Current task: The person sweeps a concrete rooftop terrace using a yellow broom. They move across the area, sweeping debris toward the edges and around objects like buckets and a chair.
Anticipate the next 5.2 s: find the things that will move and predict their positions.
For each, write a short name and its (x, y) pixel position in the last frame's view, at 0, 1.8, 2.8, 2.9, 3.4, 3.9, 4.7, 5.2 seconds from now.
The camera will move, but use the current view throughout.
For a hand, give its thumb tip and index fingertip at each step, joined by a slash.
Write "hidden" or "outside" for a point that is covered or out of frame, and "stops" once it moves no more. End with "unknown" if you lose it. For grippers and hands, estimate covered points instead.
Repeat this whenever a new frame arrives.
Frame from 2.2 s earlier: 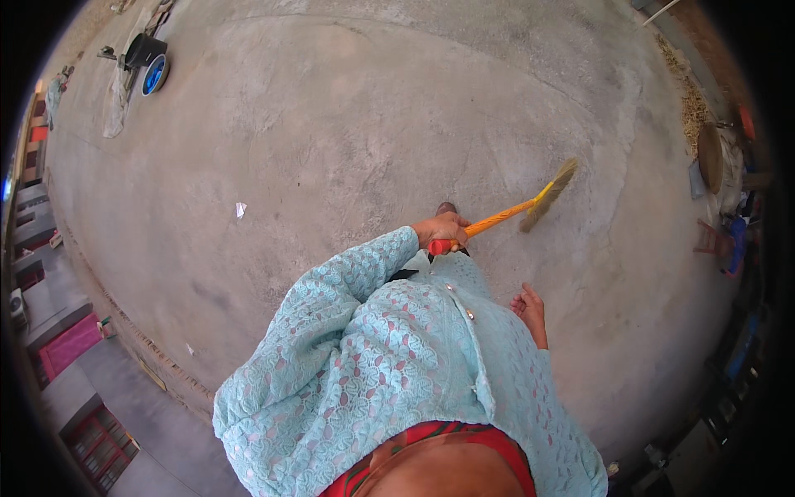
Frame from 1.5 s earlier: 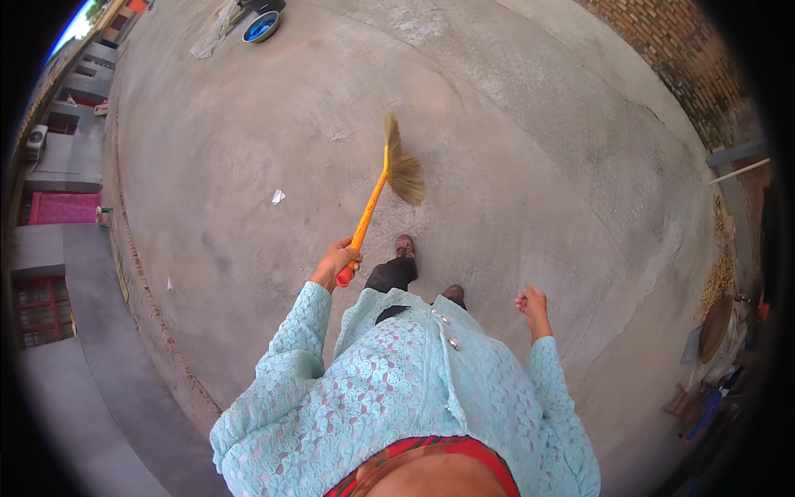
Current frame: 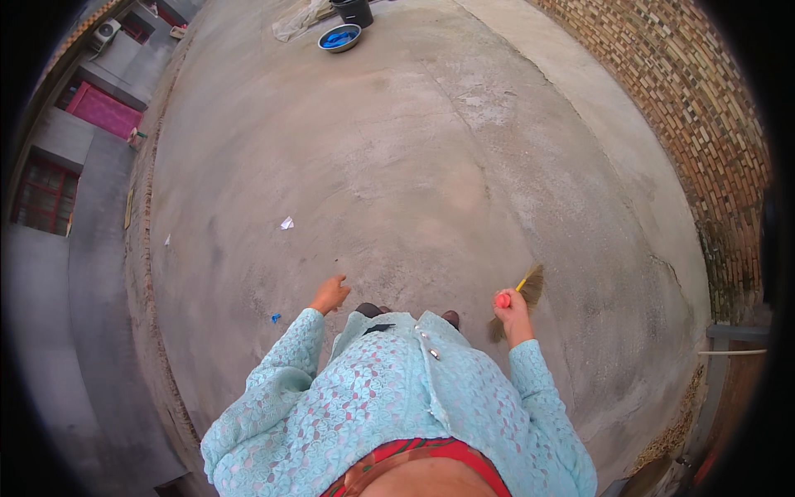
yellow broom with orange handle: (518, 291) (443, 92) (560, 99) (564, 93) (520, 23) (559, 6) (640, 83) (566, 30)
left hand: (347, 290)/(343, 279) (357, 253)/(353, 253) (362, 128)/(360, 131) (367, 141)/(366, 145) (382, 123)/(382, 125) (425, 35)/(423, 39) (462, 29)/(458, 35) (470, 29)/(466, 34)
right hand: (503, 289)/(506, 291) (464, 101)/(462, 103) (578, 91)/(580, 93) (576, 81)/(580, 83) (525, 25)/(523, 25) (567, 14)/(566, 15) (636, 84)/(637, 85) (562, 33)/(564, 37)

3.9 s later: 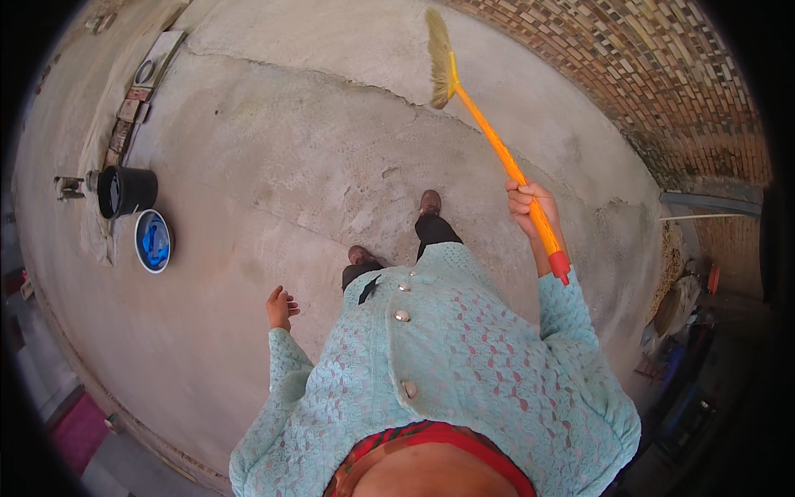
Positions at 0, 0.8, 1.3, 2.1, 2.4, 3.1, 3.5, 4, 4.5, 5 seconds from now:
yellow broom with orange handle: (489, 134) (574, 105) (449, 80) (323, 29) (354, 1) (227, 91) (195, 45) (201, 47) (155, 46) (155, 49)
left hand: (285, 293)/(283, 287) (338, 283)/(333, 280) (343, 265)/(337, 261) (345, 286)/(343, 285) (328, 247)/(325, 247) (331, 240)/(331, 243) (286, 233)/(287, 237) (267, 188)/(271, 196) (238, 183)/(244, 189) (264, 133)/(271, 142)
right hand: (525, 185)/(520, 181) (570, 114)/(572, 114) (457, 108)/(457, 105) (383, 26)/(369, 28) (380, 4)/(379, 4) (251, 61)/(251, 65) (233, 19)/(229, 24) (218, 37)/(219, 37) (172, 20)/(171, 26) (167, 43)/(168, 43)

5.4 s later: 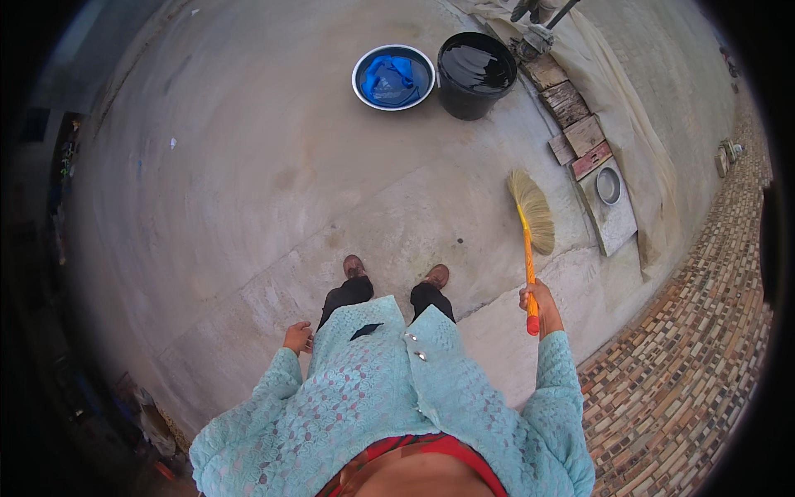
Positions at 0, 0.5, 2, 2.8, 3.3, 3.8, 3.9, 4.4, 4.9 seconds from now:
yellow broom with orange handle: (529, 246) (381, 220) (284, 198) (211, 136) (170, 224) (175, 116) (157, 101) (61, 191) (90, 257)
left hand: (310, 331)/(311, 323) (302, 342)/(302, 335) (304, 351)/(306, 349) (301, 331)/(302, 327) (221, 319)/(224, 316) (270, 338)/(272, 335) (271, 330)/(272, 331) (213, 318)/(218, 313) (267, 359)/(270, 361)
right hand: (526, 289)/(530, 282) (405, 250)/(405, 242) (340, 181)/(338, 188) (245, 142)/(242, 135) (183, 183)/(184, 190) (179, 86)/(180, 90) (159, 85)/(161, 87) (64, 175)/(65, 180) (89, 236)/(92, 239)

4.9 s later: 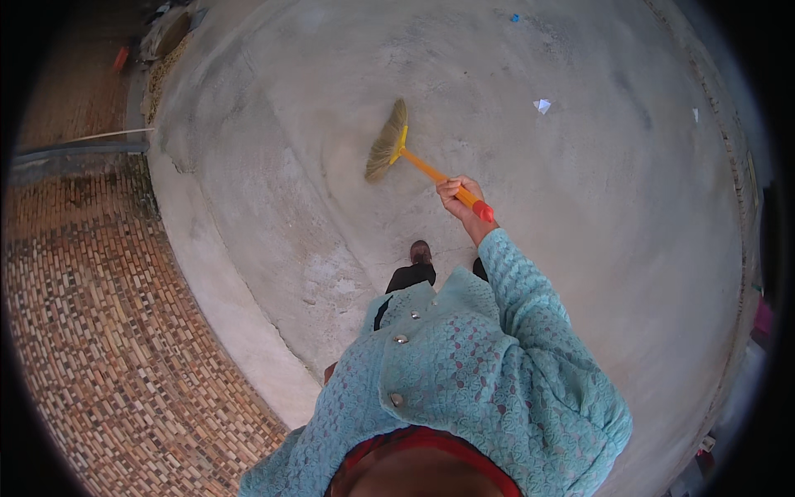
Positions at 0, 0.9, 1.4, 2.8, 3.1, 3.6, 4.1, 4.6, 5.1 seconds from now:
yellow broom with orange handle: (422, 166) (605, 223) (536, 152) (595, 132) (648, 184) (591, 129) (611, 142) (582, 68) (473, 23)
left hand: (348, 364)/(345, 363) (363, 268)/(361, 260) (360, 278)/(362, 274) (376, 191)/(374, 186) (390, 173)/(388, 171) (371, 178)/(371, 177) (409, 140)/(407, 141) (562, 80)/(559, 94) (462, 72)/(457, 73)
right hand: (454, 179)/(448, 179) (605, 257)/(605, 260) (562, 189)/(555, 184) (620, 163)/(614, 159) (654, 205)/(654, 205) (615, 178)/(612, 178) (625, 166)/(619, 163) (557, 82)/(555, 86) (540, 133)/(536, 132)

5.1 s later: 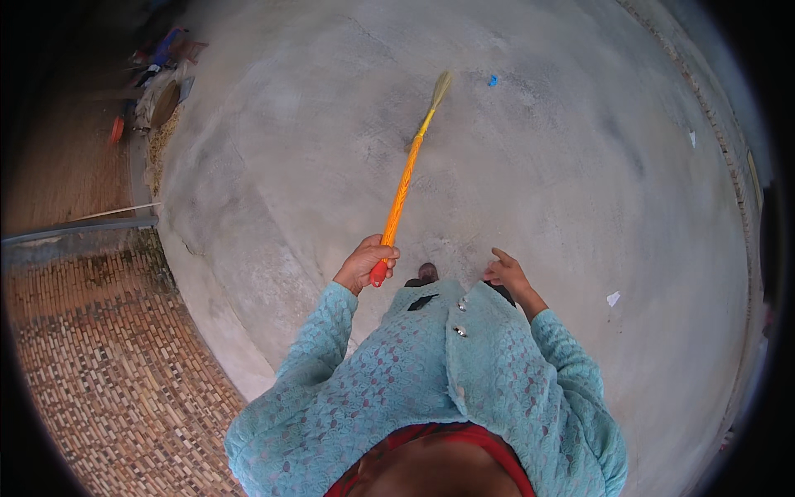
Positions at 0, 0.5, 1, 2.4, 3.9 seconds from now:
yellow broom with orange handle: (407, 174) (474, 207) (510, 211) (541, 231) (501, 223)
left hand: (396, 252)/(394, 246) (444, 266)/(441, 260) (431, 264)/(441, 259) (468, 252)/(468, 251) (464, 263)/(461, 258)
right hand: (492, 264)/(493, 252) (521, 307)/(525, 299) (528, 306)/(531, 297) (520, 331)/(524, 326) (530, 312)/(532, 306)

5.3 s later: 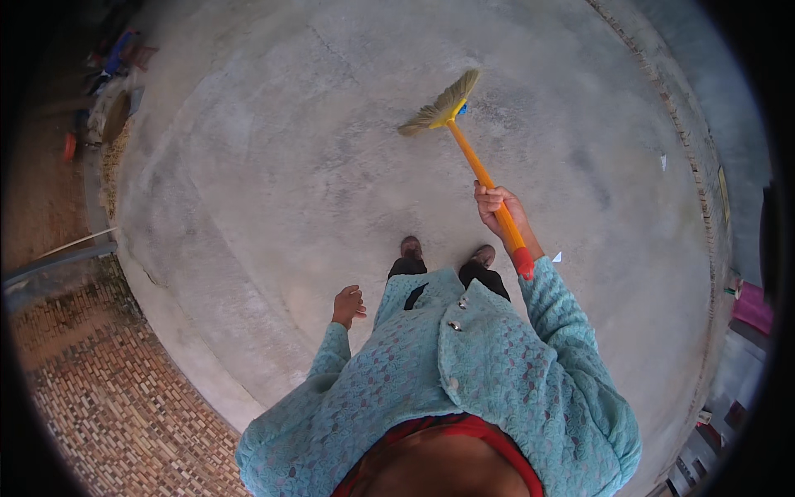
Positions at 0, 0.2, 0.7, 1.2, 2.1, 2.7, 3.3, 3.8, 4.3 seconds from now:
yellow broom with orange handle: (475, 164) (453, 148) (560, 235) (571, 212) (589, 248) (575, 145) (609, 158) (568, 62) (613, 129)
left hand: (357, 295)/(358, 291) (340, 318)/(340, 313) (356, 279)/(356, 272) (362, 267)/(360, 261) (370, 245)/(368, 240) (381, 237)/(382, 242) (392, 140)/(391, 143) (417, 138)/(416, 142) (423, 136)/(422, 135)
right hand: (492, 190)/(483, 184) (475, 161)/(468, 160) (576, 258)/(572, 257) (579, 250)/(575, 247) (595, 264)/(592, 260) (587, 178)/(584, 175) (612, 174)/(610, 173) (581, 85)/(575, 82) (622, 148)/(619, 147)

